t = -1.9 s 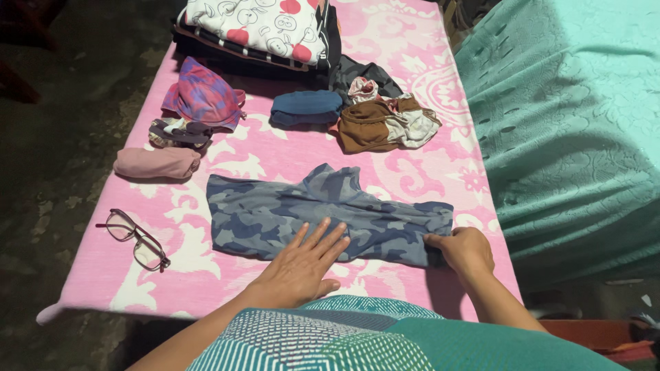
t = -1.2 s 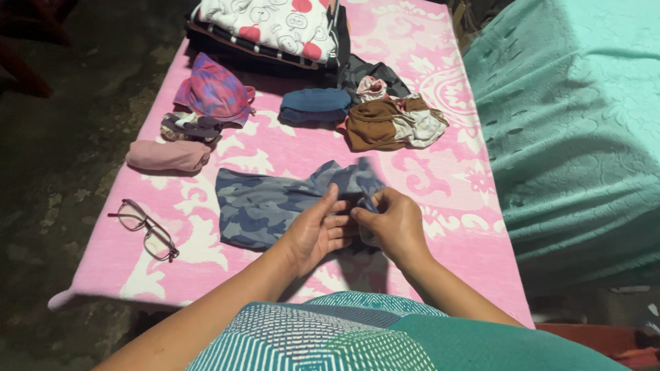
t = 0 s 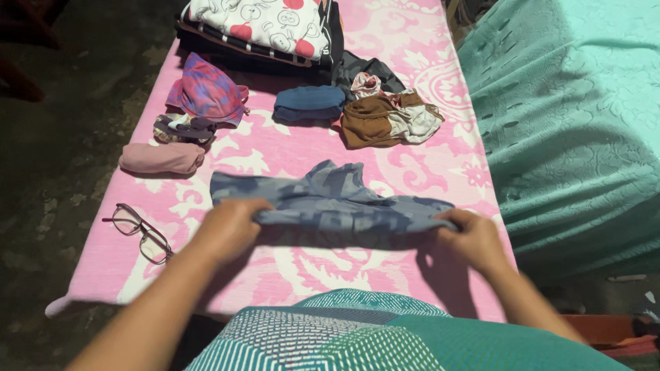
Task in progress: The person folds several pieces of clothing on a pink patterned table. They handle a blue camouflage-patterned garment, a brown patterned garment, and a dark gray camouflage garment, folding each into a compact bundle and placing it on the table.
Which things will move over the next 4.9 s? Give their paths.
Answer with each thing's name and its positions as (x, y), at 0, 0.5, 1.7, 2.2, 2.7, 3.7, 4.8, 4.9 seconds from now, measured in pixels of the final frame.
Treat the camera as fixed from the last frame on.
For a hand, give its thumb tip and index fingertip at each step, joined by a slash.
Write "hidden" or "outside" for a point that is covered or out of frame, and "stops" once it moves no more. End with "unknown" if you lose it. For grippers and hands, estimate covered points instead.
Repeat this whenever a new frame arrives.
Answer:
blue-gray camouflage underwear: (332, 204) (336, 226) (299, 229) (303, 229) (339, 239) (323, 199) (379, 186) (380, 182)
left hand: (252, 226)/(268, 209) (254, 193)/(252, 186) (327, 219)/(319, 218) (258, 205)/(233, 199) (349, 187)/(349, 191) (334, 172)/(337, 184) (376, 186)/(345, 153) (383, 173)/(347, 144)
right hand: (442, 233)/(438, 221) (442, 196)/(442, 201) (358, 218)/(356, 189) (329, 257)/(326, 215) (378, 197)/(368, 199) (334, 233)/(329, 214) (398, 165)/(370, 170) (398, 168)/(373, 169)

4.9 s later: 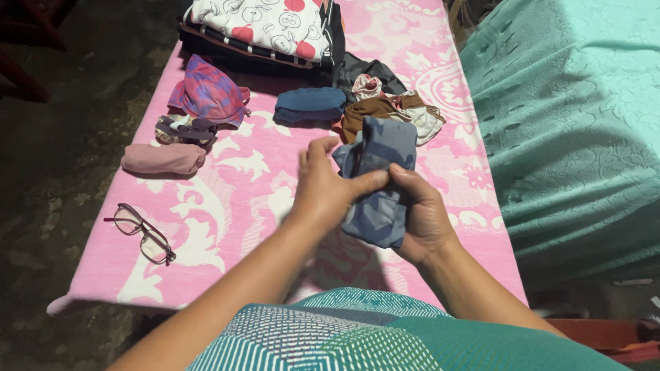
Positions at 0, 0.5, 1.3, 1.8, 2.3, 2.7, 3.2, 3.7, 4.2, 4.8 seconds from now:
blue-gray camouflage underwear: (379, 179) (364, 189) (371, 199) (356, 183) (328, 165) (338, 149) (324, 181) (335, 178) (356, 164) (383, 178)
left hand: (383, 170)/(348, 141) (358, 164)/(376, 167) (371, 186)/(369, 167) (336, 159)/(331, 151) (305, 155)/(315, 143) (309, 143)/(320, 135) (300, 182)/(310, 171) (308, 180)/(316, 172) (331, 157)/(338, 152) (354, 178)/(349, 160)
right hand: (398, 166)/(373, 166) (374, 181)/(375, 165) (392, 181)/(389, 176) (367, 185)/(368, 164) (371, 200)/(375, 173) (380, 171)/(398, 169) (362, 209)/(370, 186) (379, 185)/(392, 178) (371, 184)/(390, 148) (400, 191)/(395, 151)

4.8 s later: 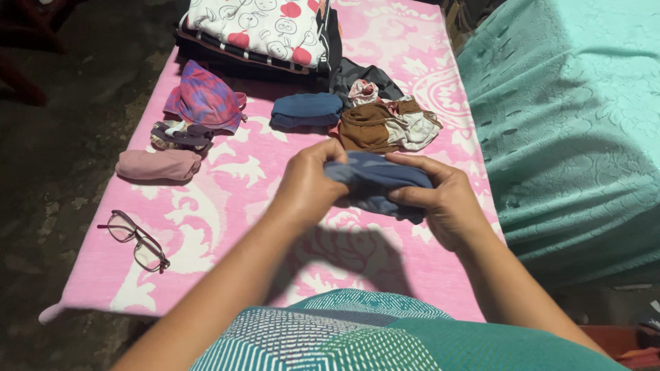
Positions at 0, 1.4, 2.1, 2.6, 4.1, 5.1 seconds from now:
blue-gray camouflage underwear: (376, 183) (372, 187) (353, 175) (357, 161) (368, 205) (361, 187)
left hand: (348, 184)/(343, 166) (338, 185)/(358, 154) (357, 187)/(358, 172) (363, 178)/(355, 154) (366, 182)/(363, 175) (337, 155)/(332, 132)
right hand: (393, 197)/(389, 157) (395, 191)/(388, 168) (409, 172)/(400, 183) (386, 193)/(398, 192) (391, 171)/(393, 160) (381, 187)/(380, 169)

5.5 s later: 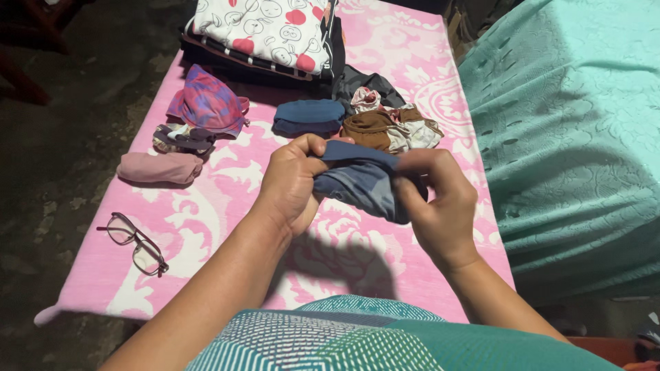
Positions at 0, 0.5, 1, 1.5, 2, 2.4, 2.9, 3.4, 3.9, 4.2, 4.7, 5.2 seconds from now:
blue-gray camouflage underwear: (363, 180) (355, 187) (346, 198) (324, 186) (302, 140) (314, 140) (302, 130) (294, 123) (292, 128) stops
brown underwear with patterned panels: (391, 129) (391, 129) (391, 129) (391, 129) (391, 129) (391, 129) (391, 129) (391, 129) (392, 125) (393, 129) (345, 219) (353, 203)
folded plain blue garment: (309, 116) (309, 116) (309, 116) (309, 116) (309, 116) (309, 116) (310, 100) (303, 89) (298, 98) stops
left hand: (332, 166)/(322, 152) (322, 166)/(306, 158) (322, 190)/(329, 187) (305, 175)/(309, 171) (286, 136)/(290, 134) (309, 141)/(298, 80) (312, 122)/(335, 100) (317, 133)/(321, 88) (358, 145)/(366, 143) (350, 161)/(359, 150) (294, 271)/(289, 253) (361, 195)/(361, 211)
right hand: (390, 182)/(400, 158) (390, 212)/(378, 184) (376, 212)/(367, 193) (357, 206)/(358, 190) (364, 226)/(361, 219) (365, 226)/(361, 218) (367, 224)/(362, 216) (368, 222)/(362, 215) (367, 224)/(362, 217) (370, 222)/(363, 217) (420, 200)/(419, 190) (365, 200)/(359, 202)

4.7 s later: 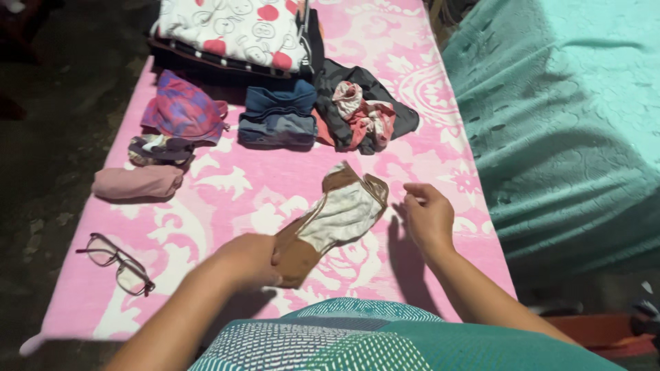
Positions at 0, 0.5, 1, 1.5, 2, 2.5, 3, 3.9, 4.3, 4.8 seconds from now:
brown underwear with patterned panels: (330, 223) (340, 204) (366, 190) (348, 199) (320, 250) (359, 220) (359, 206) (334, 226) (318, 161) (326, 226)
left hand: (282, 279)/(276, 260) (346, 196)/(347, 212) (310, 187)/(327, 167) (279, 183)/(287, 200) (335, 229)/(331, 253) (320, 164)/(377, 191) (306, 146)/(323, 150) (271, 187)/(262, 172) (217, 111)/(226, 89) (291, 213)/(292, 210)
right hand: (407, 197)/(405, 187) (351, 201)/(345, 203) (411, 166)/(396, 165) (402, 151)/(384, 157) (299, 209)/(289, 251) (392, 153)/(372, 169) (434, 157)/(424, 172) (375, 240)/(360, 210) (409, 193)/(406, 198) (379, 235)/(378, 224)

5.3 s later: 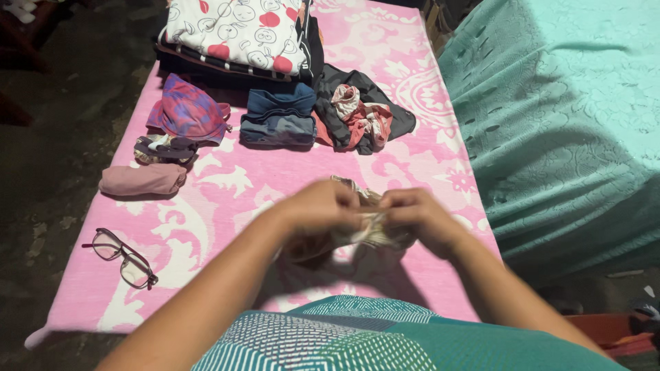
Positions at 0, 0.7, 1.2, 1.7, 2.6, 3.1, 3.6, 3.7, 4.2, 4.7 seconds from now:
brown underwear with patterned panels: (356, 223) (395, 184) (354, 217) (325, 224) (337, 208) (343, 158) (330, 228) stops
left hand: (359, 224)/(351, 221) (320, 128)/(294, 160) (294, 154)/(289, 174) (256, 148)/(234, 153) (262, 165)/(289, 163) (262, 117)/(280, 90) (258, 262)/(265, 237) (260, 275)/(267, 241) (290, 258)/(272, 256) (277, 250)/(261, 254)
right hand: (386, 218)/(384, 220) (568, 142)/(535, 167) (433, 211)/(446, 219) (418, 220)/(415, 211) (417, 176)/(433, 178) (461, 134)/(459, 118) (394, 284)/(390, 258) (397, 287)/(384, 257) (384, 273)/(398, 267) (391, 262)/(406, 263)

